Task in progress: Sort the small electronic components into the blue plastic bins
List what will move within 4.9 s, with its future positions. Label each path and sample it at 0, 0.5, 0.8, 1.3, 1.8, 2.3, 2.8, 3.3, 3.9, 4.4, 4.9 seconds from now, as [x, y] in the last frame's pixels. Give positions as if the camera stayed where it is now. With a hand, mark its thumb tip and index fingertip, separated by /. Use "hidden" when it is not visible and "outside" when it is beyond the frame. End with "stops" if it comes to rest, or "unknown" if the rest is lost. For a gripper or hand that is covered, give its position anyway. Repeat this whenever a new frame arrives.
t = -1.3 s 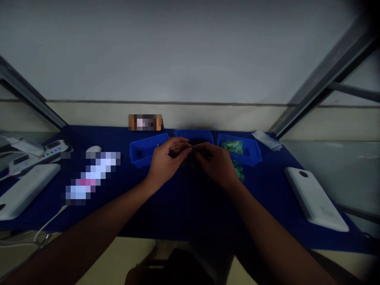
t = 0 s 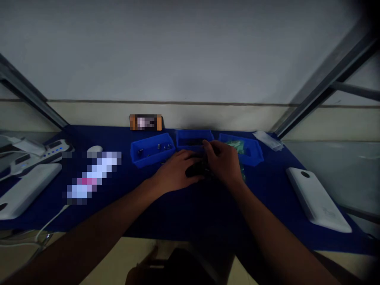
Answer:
bunch of small wire-lead electronic components: [203, 142] [200, 143] [199, 145] [194, 144] [195, 146] [194, 149] [194, 147] [196, 148] [195, 146] [204, 141] [204, 140]
left hand: [202, 177]/[205, 161] [194, 164]/[200, 163] [192, 153]/[196, 150] [192, 148]/[188, 133] [191, 150]/[196, 145] [195, 153]/[193, 148] [191, 147]/[193, 146] [195, 152]/[195, 149] [194, 149]/[194, 145] [203, 176]/[208, 167] [198, 171]/[205, 170]
right hand: [204, 141]/[204, 151] [202, 144]/[201, 152] [201, 146]/[199, 148] [199, 152]/[195, 139] [198, 151]/[197, 147] [204, 150]/[191, 143] [199, 151]/[193, 149] [196, 153]/[191, 148] [196, 149]/[193, 147] [204, 140]/[203, 149] [205, 140]/[204, 149]

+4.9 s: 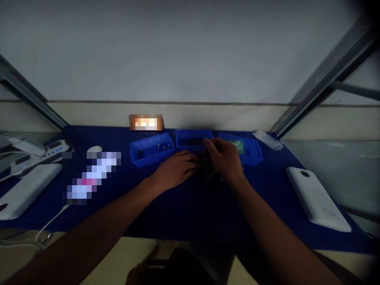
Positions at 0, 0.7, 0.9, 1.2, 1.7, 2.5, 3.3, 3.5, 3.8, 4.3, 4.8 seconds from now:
bunch of small wire-lead electronic components: [204, 140] [203, 141] [201, 143] [193, 147] [193, 147] [188, 144] [190, 146] [192, 147] stops
left hand: [198, 171]/[205, 170] [193, 158]/[199, 156] [191, 153]/[195, 150] [191, 150]/[191, 146] [191, 150]/[193, 145] [186, 146]/[190, 143] [189, 148]/[193, 145] [190, 150]/[195, 145] [190, 151]/[194, 146] [193, 151]/[194, 148] [191, 154]/[194, 149]
right hand: [205, 139]/[204, 149] [204, 140]/[203, 148] [202, 143]/[200, 147] [195, 154]/[193, 148] [197, 154]/[192, 149] [189, 167]/[185, 162] [195, 159]/[189, 162] [199, 153]/[194, 151] [196, 151]/[196, 148] [198, 152]/[193, 148] [199, 153]/[194, 149]

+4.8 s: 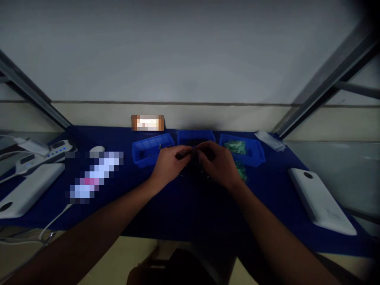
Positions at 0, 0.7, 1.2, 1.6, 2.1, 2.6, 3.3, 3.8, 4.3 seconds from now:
bunch of small wire-lead electronic components: [195, 150] [194, 149] [195, 150] [195, 150] [195, 147] [180, 141] [187, 147] [189, 144] [192, 146]
left hand: [192, 155]/[196, 150] [193, 151]/[195, 151] [192, 154]/[195, 150] [193, 154]/[194, 148] [194, 151]/[193, 142] [176, 144]/[183, 142] [180, 149]/[190, 151] [186, 148]/[193, 140] [191, 149]/[195, 143]
right hand: [201, 153]/[196, 150] [200, 155]/[195, 150] [201, 154]/[194, 150] [199, 154]/[197, 149] [199, 151]/[199, 147] [187, 166]/[182, 161] [184, 170]/[181, 170] [198, 153]/[194, 149] [198, 152]/[194, 149]

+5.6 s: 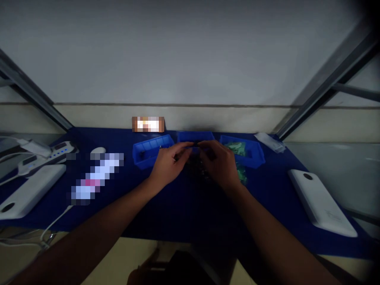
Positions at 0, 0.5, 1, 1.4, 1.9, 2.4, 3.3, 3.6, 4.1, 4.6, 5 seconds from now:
left hand: [191, 150]/[194, 144] [194, 152]/[195, 149] [193, 151]/[192, 145] [192, 153]/[192, 144] [194, 152]/[188, 135] [193, 157]/[198, 154] [197, 169]/[203, 167] [195, 166]/[201, 163] [191, 155]/[195, 148] [193, 155]/[192, 145] [194, 155]/[190, 144]
right hand: [202, 151]/[197, 144] [200, 153]/[194, 150] [199, 155]/[190, 148] [202, 153]/[191, 146] [198, 152]/[191, 149] [205, 145]/[200, 145] [204, 146]/[205, 154] [203, 147]/[204, 154] [201, 150]/[197, 146] [199, 152]/[194, 149] [198, 152]/[194, 149]

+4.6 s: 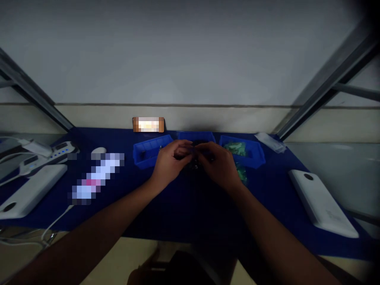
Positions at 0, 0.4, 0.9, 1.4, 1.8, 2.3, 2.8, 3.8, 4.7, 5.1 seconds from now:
bunch of small wire-lead electronic components: [195, 148] [195, 149] [196, 148] [196, 148] [197, 147] [198, 147] [200, 148] [196, 149] [195, 149] [201, 140]
left hand: [193, 155]/[192, 145] [194, 155]/[190, 144] [193, 153]/[191, 141] [193, 154]/[191, 136] [195, 155]/[193, 139] [195, 154]/[195, 143] [194, 152]/[192, 145] [193, 151]/[197, 145] [194, 151]/[188, 151] [196, 158]/[196, 156]
right hand: [199, 152]/[194, 149] [199, 153]/[194, 149] [198, 151]/[196, 148] [198, 150]/[197, 146] [197, 151]/[198, 147] [198, 151]/[199, 148] [200, 149]/[202, 145] [200, 151]/[197, 148] [201, 154]/[194, 151] [204, 145]/[201, 145]

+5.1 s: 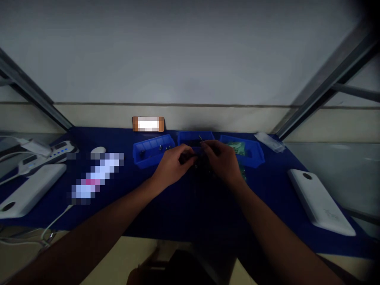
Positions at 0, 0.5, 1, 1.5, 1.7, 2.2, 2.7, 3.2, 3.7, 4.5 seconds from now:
bunch of small wire-lead electronic components: [201, 140] [206, 139] [205, 141] [195, 148] [196, 149] [194, 151] [196, 150] [195, 151] [195, 149] [195, 147]
left hand: [196, 158]/[196, 156] [196, 169]/[204, 165] [193, 159]/[199, 157] [192, 155]/[195, 146] [192, 156]/[195, 144] [192, 156]/[197, 140] [195, 152]/[197, 159] [193, 158]/[197, 153] [194, 154]/[193, 147] [192, 152]/[194, 144]
right hand: [204, 144]/[201, 145] [205, 142]/[203, 145] [204, 141]/[204, 154] [196, 150]/[197, 151] [196, 152]/[199, 152] [198, 156]/[197, 147] [200, 153]/[196, 149] [198, 153]/[195, 146] [198, 152]/[199, 146] [198, 153]/[198, 142]

